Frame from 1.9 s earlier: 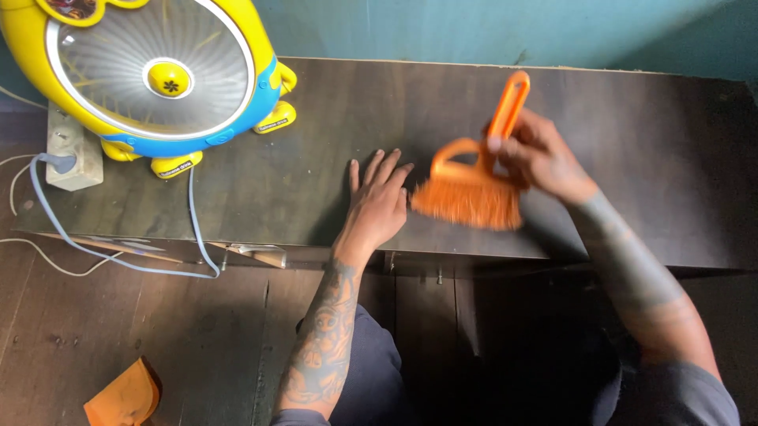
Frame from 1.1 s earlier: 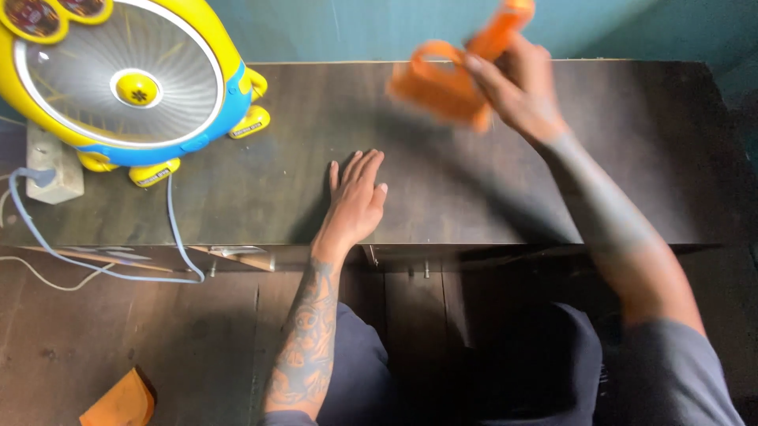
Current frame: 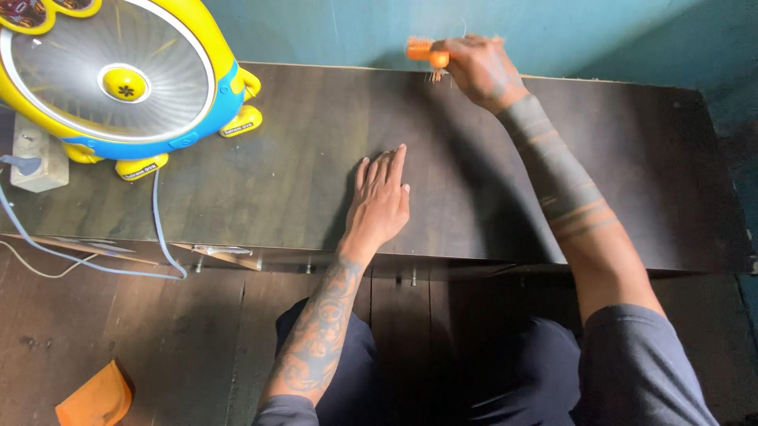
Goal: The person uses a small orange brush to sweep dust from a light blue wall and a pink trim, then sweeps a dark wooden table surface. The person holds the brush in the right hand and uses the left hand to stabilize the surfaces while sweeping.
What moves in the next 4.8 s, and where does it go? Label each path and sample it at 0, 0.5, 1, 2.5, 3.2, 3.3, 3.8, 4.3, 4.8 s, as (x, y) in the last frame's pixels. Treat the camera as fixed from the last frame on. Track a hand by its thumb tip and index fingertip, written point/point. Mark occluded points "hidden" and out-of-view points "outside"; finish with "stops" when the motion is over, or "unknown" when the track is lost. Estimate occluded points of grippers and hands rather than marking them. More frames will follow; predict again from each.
small orange hand brush: (436, 54) (487, 208) (472, 59) (471, 18) (536, 117) (529, 87) (568, 100) (564, 121) (541, 35)
left hand: (404, 185)/(402, 146) (401, 186)/(401, 146) (403, 184)/(411, 162) (426, 180)/(427, 154) (447, 182)/(443, 153) (453, 184)/(450, 154) (466, 189)/(466, 157) (474, 188)/(475, 161) (476, 189)/(474, 160)
right hand: (450, 54)/(444, 49) (496, 175)/(495, 179) (482, 24)/(493, 37) (482, 22)/(484, 16) (548, 84)/(553, 86) (543, 52)/(548, 54) (588, 87)/(591, 88) (573, 90)/(581, 90) (556, 41)/(554, 38)

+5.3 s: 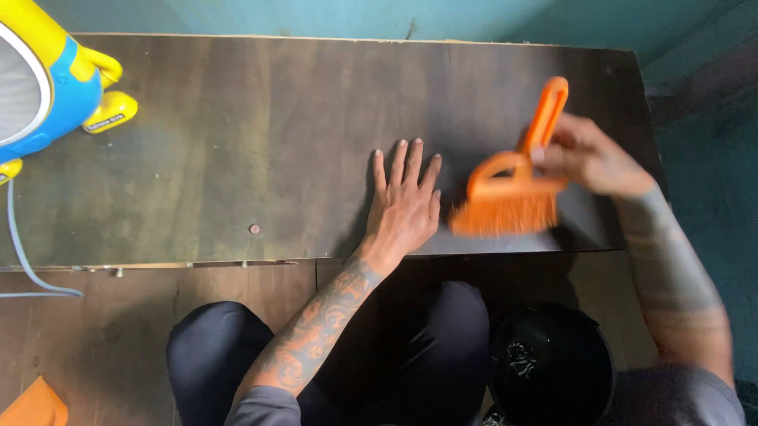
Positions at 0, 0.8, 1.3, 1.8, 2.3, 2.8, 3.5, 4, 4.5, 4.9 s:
small orange hand brush: (516, 183) (527, 45) (540, 162) (567, 179) (594, 196) (554, 101) (627, 131) (582, 119) (611, 176) (633, 221)
left hand: (437, 192)/(436, 156) (435, 186)/(435, 153) (457, 189)/(452, 154) (455, 189)/(455, 155) (479, 204)/(481, 167) (492, 206)/(493, 168) (496, 207)/(497, 168) (509, 207)/(513, 171) (511, 207)/(514, 174) (524, 208)/(527, 172)
right hand: (529, 152)/(528, 154) (541, 50)/(542, 44) (555, 130)/(560, 134) unknown

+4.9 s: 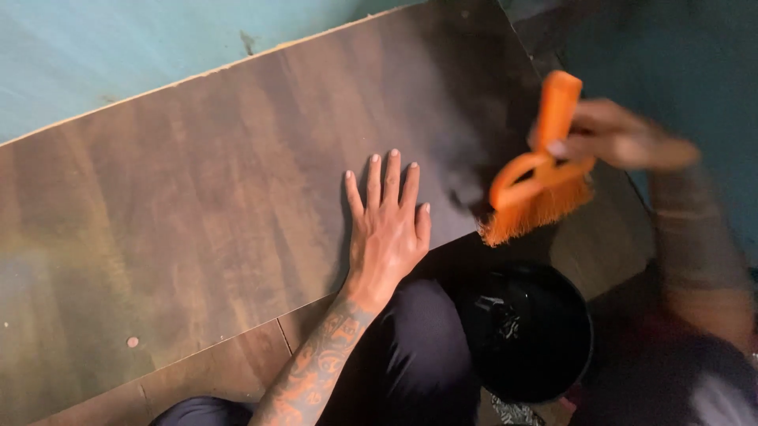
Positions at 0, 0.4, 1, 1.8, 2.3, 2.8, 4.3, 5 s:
small orange hand brush: (542, 175) (495, 47) (529, 137) (558, 123) (321, 21) (123, 293) (69, 171) (32, 163)
left hand: (424, 205)/(413, 166) (429, 204)/(419, 165) (431, 208)/(421, 169) (353, 254)/(361, 218) (173, 298)/(161, 267) (15, 326)/(31, 310) outside outside
right hand: (554, 152)/(538, 150) (513, 2)/(533, 27) (561, 89)/(565, 84) (588, 106)/(601, 91) (315, 36)/(330, 28) (90, 253)/(98, 248) (32, 101)/(21, 95) (14, 120)/outside

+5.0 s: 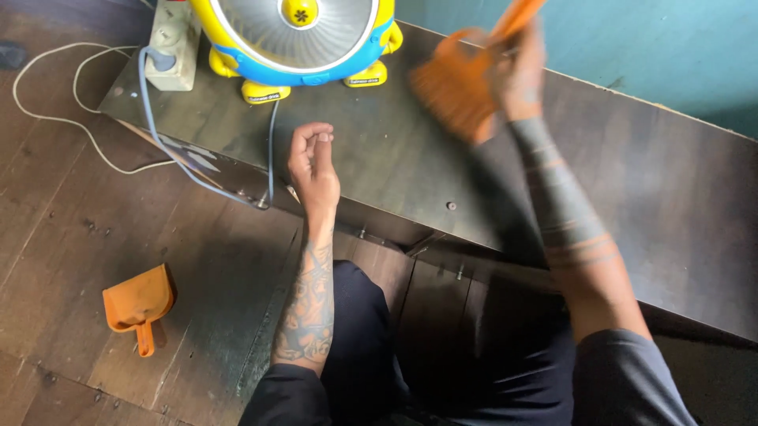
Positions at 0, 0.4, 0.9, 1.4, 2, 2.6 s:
small orange hand brush: (469, 71) (377, 163) (664, 126) (505, 160) (497, 197) (239, 266)
left hand: (320, 136)/(329, 131) (303, 139)/(310, 135) (364, 175)/(365, 161) (395, 191)/(396, 169) (460, 209)/(457, 165) (252, 290)/(260, 275)
right hand: (496, 44)/(501, 33) (397, 123)/(409, 114) (711, 105)/(716, 107) (532, 186)/(521, 176) (505, 201)/(512, 194) (239, 316)/(243, 315)

